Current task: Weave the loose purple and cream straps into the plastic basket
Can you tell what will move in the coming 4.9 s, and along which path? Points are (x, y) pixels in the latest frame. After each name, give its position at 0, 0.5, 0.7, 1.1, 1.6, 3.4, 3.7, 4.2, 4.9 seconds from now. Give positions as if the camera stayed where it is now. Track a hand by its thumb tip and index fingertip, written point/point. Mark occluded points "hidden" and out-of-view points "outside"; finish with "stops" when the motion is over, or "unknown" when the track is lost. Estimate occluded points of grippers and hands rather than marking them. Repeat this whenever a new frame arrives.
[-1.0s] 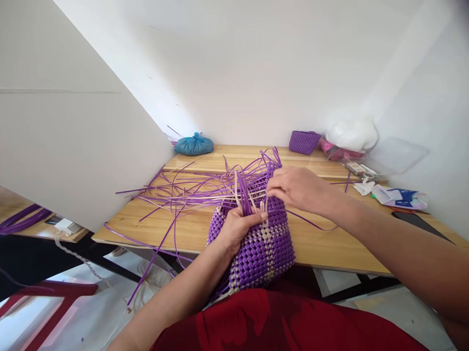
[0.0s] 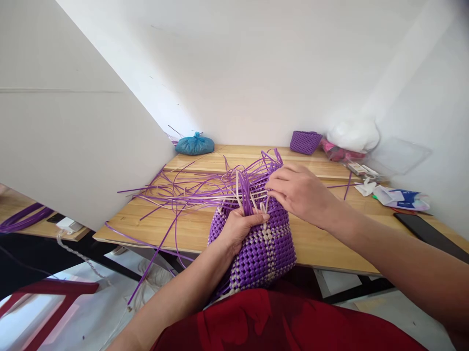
purple plastic strap: (313, 224) (313, 224) (294, 207) (270, 208) (267, 203) (210, 261) (190, 281) (187, 236) (218, 150)
right hand: (271, 191)/(274, 194) (289, 214)/(288, 209) (294, 211)/(301, 221) (273, 216)/(273, 218) (270, 206)/(273, 208) (258, 208)/(265, 213) (257, 207)/(258, 210) (319, 152)/(320, 137) (214, 164)/(213, 160)

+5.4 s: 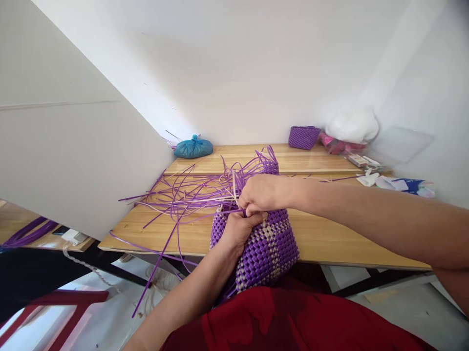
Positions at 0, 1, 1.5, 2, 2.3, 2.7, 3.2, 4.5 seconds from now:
cream plastic strap: hidden (254, 208) (271, 222) (281, 229) (281, 231) (276, 236) (282, 231) (296, 144)
left hand: (272, 215)/(265, 209) (263, 216)/(263, 211) (266, 219)/(265, 214) (271, 219)/(267, 219) (270, 216)/(268, 217) (270, 220)/(265, 223) (271, 218)/(266, 217) (267, 230)/(263, 213)
right hand: (252, 212)/(254, 214) (253, 202)/(262, 205) (276, 229)/(272, 228) (294, 241)/(297, 252) (294, 243)/(294, 251) (282, 240)/(287, 256) (280, 212)/(270, 207) (302, 144)/(312, 149)

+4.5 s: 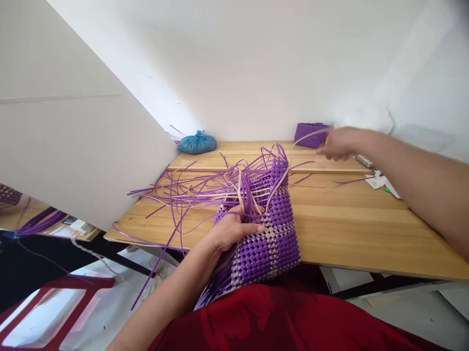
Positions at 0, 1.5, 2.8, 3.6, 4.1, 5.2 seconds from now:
cream plastic strap: (300, 141) (286, 183) (281, 222) (294, 253) (282, 262) (283, 229)
left hand: (267, 229)/(264, 212) (274, 212)/(269, 207) (271, 212)/(270, 212) (276, 215)/(268, 212) (271, 212)/(265, 210) (275, 211)/(267, 214)
right hand: (307, 142)/(317, 148) (270, 219)/(257, 214) (267, 213)/(255, 194) (259, 196)/(267, 200) (276, 204)/(285, 215) (300, 240)/(293, 240)

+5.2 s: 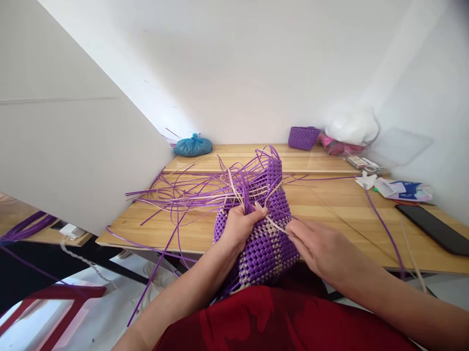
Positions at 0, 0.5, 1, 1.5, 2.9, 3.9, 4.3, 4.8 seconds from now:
cream plastic strap: (278, 227) (270, 211) (258, 203) (350, 233) stops
right hand: (295, 237)/(288, 237) (268, 201)/(262, 204) (264, 190)/(261, 194) (300, 221)/(289, 224) (267, 204)/(265, 210) (275, 209)/(258, 207) (267, 209)/(263, 210) (268, 197)/(278, 210)

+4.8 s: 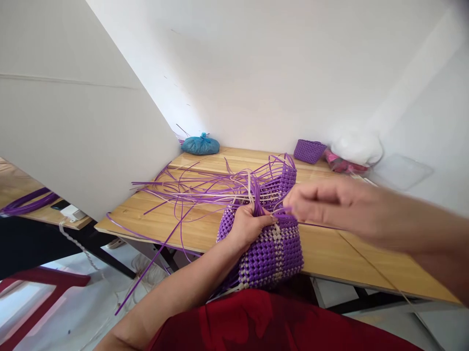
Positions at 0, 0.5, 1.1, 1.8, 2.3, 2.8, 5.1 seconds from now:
cream plastic strap: (359, 253) (359, 253) (304, 228) (259, 208) (283, 231) (284, 239) (332, 220)
left hand: (278, 218)/(271, 218) (279, 221)/(271, 220) (285, 226)/(278, 213) (275, 223)/(272, 214) (276, 226)/(272, 224) (275, 226)/(270, 226) (251, 229)/(260, 231)

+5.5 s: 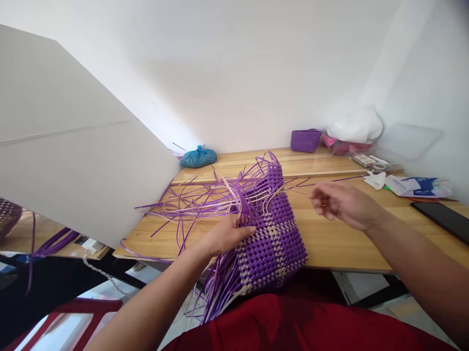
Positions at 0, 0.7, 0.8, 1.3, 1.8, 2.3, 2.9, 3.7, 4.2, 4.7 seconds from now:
purple plastic strap: hidden (247, 206) (263, 190) (320, 196) (338, 241) (303, 176) (248, 200) (293, 183) (296, 190) (313, 298)
left hand: (260, 230)/(257, 237) (262, 232)/(263, 229) (259, 231)/(263, 221) (268, 223)/(265, 217) (264, 224)/(261, 217) (261, 223)/(259, 216) (262, 224)/(260, 216) (267, 223)/(263, 219) (270, 222)/(264, 219) (270, 222)/(260, 222)
right hand: (313, 183)/(309, 200) (253, 206)/(256, 211) (269, 184)/(269, 191) (337, 183)/(342, 188) (339, 190)/(340, 189) (270, 208)/(274, 209) (261, 201)/(245, 201) (275, 216)/(260, 200) (266, 230)/(259, 202) (268, 218)/(272, 222)

